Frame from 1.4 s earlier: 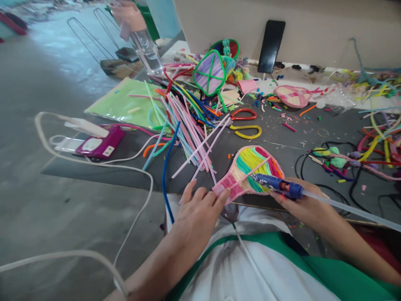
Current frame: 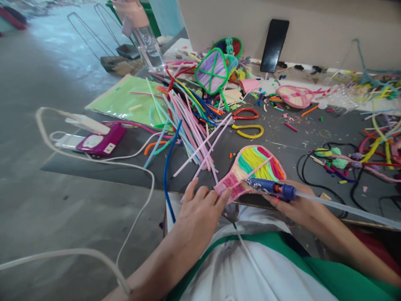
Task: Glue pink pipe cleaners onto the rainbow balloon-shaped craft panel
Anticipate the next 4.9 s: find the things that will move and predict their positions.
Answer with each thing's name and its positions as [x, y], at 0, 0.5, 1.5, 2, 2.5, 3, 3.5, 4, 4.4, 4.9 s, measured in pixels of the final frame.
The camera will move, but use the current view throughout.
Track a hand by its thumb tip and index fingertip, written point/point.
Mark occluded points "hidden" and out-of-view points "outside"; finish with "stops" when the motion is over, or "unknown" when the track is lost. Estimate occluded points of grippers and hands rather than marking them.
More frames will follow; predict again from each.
blue hot glue gun: [274, 188] [269, 191] [286, 172] [276, 171] [267, 169] [262, 173] [310, 163] [311, 175] [312, 183] [301, 186]
rainbow balloon-shaped craft panel: [254, 171] [254, 172] [251, 173] [250, 173] [250, 172] [249, 173] [252, 173] [255, 173] [256, 171] [259, 179]
left hand: [214, 204]/[230, 192] [215, 204]/[230, 191] [213, 205]/[230, 193] [212, 205]/[229, 192] [212, 206]/[230, 193] [213, 206]/[230, 193] [211, 205]/[230, 192] [212, 204]/[231, 192] [227, 204]/[234, 191] [226, 202]/[234, 192]
right hand: [268, 195]/[267, 192] [261, 198]/[264, 198] [267, 179]/[264, 172] unknown

